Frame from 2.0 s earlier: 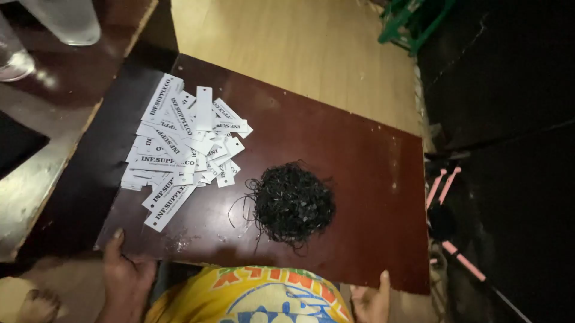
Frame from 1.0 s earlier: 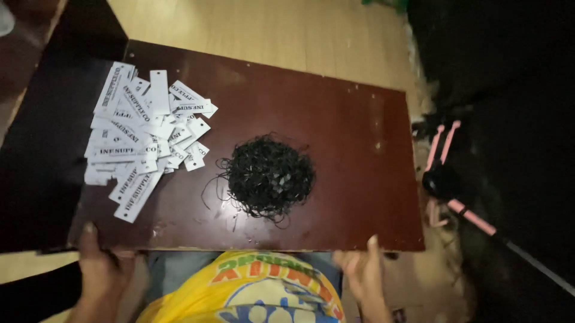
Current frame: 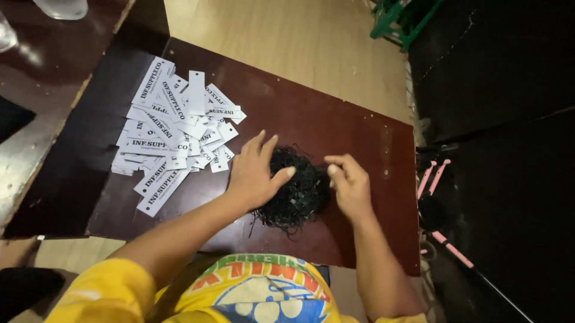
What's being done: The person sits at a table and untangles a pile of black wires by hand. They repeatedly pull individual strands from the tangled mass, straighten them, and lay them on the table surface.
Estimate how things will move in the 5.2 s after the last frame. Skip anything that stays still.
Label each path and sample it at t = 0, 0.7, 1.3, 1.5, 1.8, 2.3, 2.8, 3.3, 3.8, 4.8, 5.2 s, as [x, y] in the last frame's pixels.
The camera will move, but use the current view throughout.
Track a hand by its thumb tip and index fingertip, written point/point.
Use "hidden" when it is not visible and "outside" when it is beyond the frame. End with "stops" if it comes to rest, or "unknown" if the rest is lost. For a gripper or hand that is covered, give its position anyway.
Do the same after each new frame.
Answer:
thin black wire strand: hidden hidden hidden [323, 156] [326, 157] [325, 156] [335, 163] [305, 142] [303, 154] [310, 143] [308, 125]
left hand: [293, 171]/[275, 136] [292, 213]/[305, 168] [318, 179]/[319, 158] [281, 168]/[282, 161] unknown
right hand: [333, 166]/[326, 160] [321, 162]/[318, 161] [324, 165]/[323, 157] [332, 159]/[330, 154] [329, 159]/[327, 153] [328, 159]/[328, 151] [327, 162]/[325, 159] [322, 160]/[320, 158] [331, 163]/[330, 160] [335, 153]/[335, 150] [337, 139]/[336, 132]

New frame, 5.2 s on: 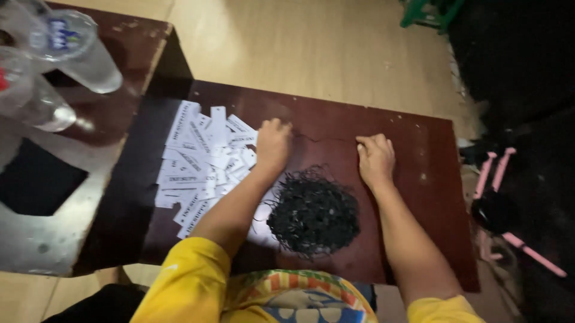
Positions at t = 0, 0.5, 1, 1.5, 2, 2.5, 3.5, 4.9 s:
thin black wire strand: [325, 139] [324, 139] [324, 139] [328, 125] [327, 119] stops
thin black wire strand: hidden hidden hidden hidden hidden [330, 178] [350, 173] [329, 147]
left hand: [290, 131]/[290, 125] [298, 152]/[292, 136] [299, 152]/[289, 132] [295, 132]/[285, 114] [296, 144]/[297, 124] [310, 186]/[309, 173] [332, 176]/[333, 177] [294, 146]/[299, 131]
right hand: [362, 146]/[359, 140] [346, 160]/[355, 144] [346, 160]/[358, 142] [343, 147]/[356, 129] [352, 163]/[350, 153] [337, 181]/[337, 179] [375, 161]/[375, 160] [358, 160]/[359, 146]

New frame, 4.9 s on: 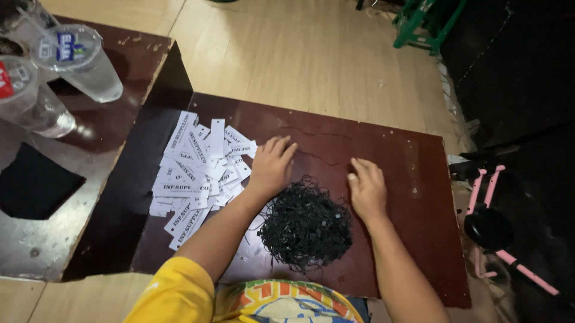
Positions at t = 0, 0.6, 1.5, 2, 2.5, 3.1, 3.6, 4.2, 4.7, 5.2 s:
thin black wire strand: [323, 160] [320, 147] [324, 145] [326, 140] [319, 139] [326, 140] stops
thin black wire strand: hidden hidden hidden hidden hidden hidden hidden hidden [334, 213] [356, 191]
left hand: [290, 158]/[294, 144] [300, 155]/[286, 135] [303, 152]/[289, 130] [297, 153]/[287, 127] [290, 150]/[286, 127] [299, 152]/[295, 129] [306, 156]/[298, 137] [305, 159]/[314, 143] [333, 223]/[331, 200] [343, 201]/[349, 199]
right hand: [351, 173]/[353, 159] [331, 166]/[349, 144] [338, 162]/[353, 142] [350, 160]/[363, 140] [333, 149]/[338, 134] [352, 153]/[358, 141] [350, 161]/[357, 149] [340, 169]/[338, 159] [338, 216]/[336, 214] [371, 178]/[373, 183]

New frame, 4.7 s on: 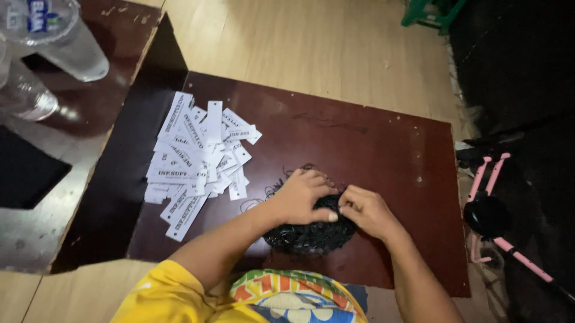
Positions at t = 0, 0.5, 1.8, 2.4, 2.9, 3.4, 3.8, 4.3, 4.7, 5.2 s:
thin black wire strand: [338, 205] [364, 184] [327, 143] [329, 132] [331, 126] [331, 126] [331, 126] [331, 126] [331, 126] hidden
thin black wire strand: hidden hidden hidden hidden hidden [346, 188] [373, 177] [331, 142] [331, 141] [330, 134]
left hand: [336, 215]/[334, 191] [348, 194]/[354, 192] [291, 142]/[295, 137] [310, 141]/[295, 118] [299, 143]/[299, 127] [327, 203]/[327, 184] [352, 195]/[356, 198] [302, 137]/[296, 135] [293, 141]/[295, 132] [307, 146]/[297, 125]
right hand: [341, 207]/[339, 205] [378, 170]/[380, 175] [364, 158]/[356, 149] [351, 149]/[362, 136] [348, 177]/[342, 172] [357, 189]/[356, 191] [403, 149]/[407, 153] [363, 150]/[364, 148] [372, 153]/[369, 146] [356, 154]/[361, 143]

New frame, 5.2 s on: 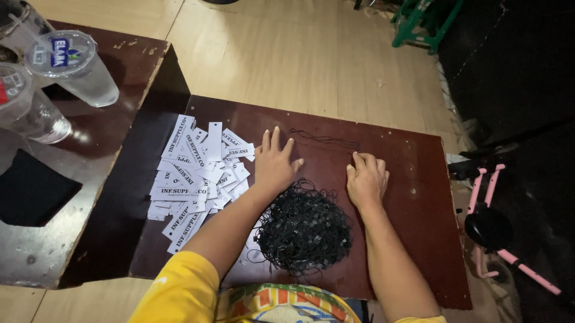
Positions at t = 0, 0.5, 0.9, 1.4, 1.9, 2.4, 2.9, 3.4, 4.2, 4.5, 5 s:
left hand: [301, 161]/[291, 141] [305, 156]/[292, 134] [284, 191]/[288, 173] [263, 223]/[264, 212] [269, 221]/[267, 204] [268, 218]/[268, 200] [268, 218]/[268, 199] [283, 210]/[283, 195] [307, 208]/[303, 205] [311, 208]/[311, 200] [325, 192]/[327, 186]
right hand: [349, 167]/[354, 156] [348, 167]/[355, 154] [350, 166]/[356, 153] [349, 169]/[355, 157] [343, 180]/[348, 167] [349, 179]/[348, 167] [350, 179]/[350, 168] [336, 198]/[332, 190] [347, 238]/[345, 235] [359, 223]/[354, 219] [351, 208]/[344, 206]

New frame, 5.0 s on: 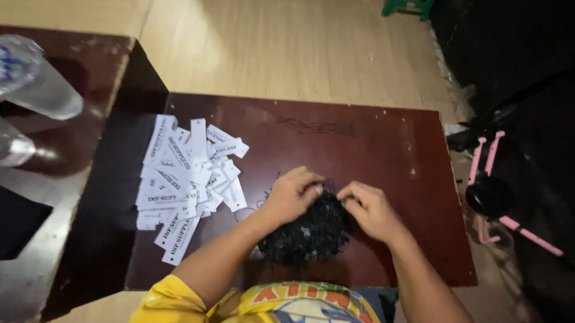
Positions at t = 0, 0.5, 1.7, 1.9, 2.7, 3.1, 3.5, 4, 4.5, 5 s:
thin black wire strand: hidden [313, 182] [319, 191] [332, 183] [313, 148] [316, 138] [316, 136] [320, 133] stops
left hand: [320, 187]/[322, 179] [303, 182]/[301, 181] [328, 213]/[326, 168] [316, 193]/[323, 193] [281, 143]/[276, 148] [279, 139]/[275, 135] [291, 151]/[285, 141] [295, 153]/[291, 138] [295, 149]/[286, 129] [290, 149]/[284, 129]
right hand: [349, 200]/[341, 198] [327, 185]/[322, 184] [325, 190]/[326, 186] [342, 170]/[344, 169] [349, 152]/[350, 148] [359, 147]/[358, 140] [346, 151]/[347, 141] [343, 151]/[348, 140] [336, 155]/[341, 136] [341, 161]/[340, 155]

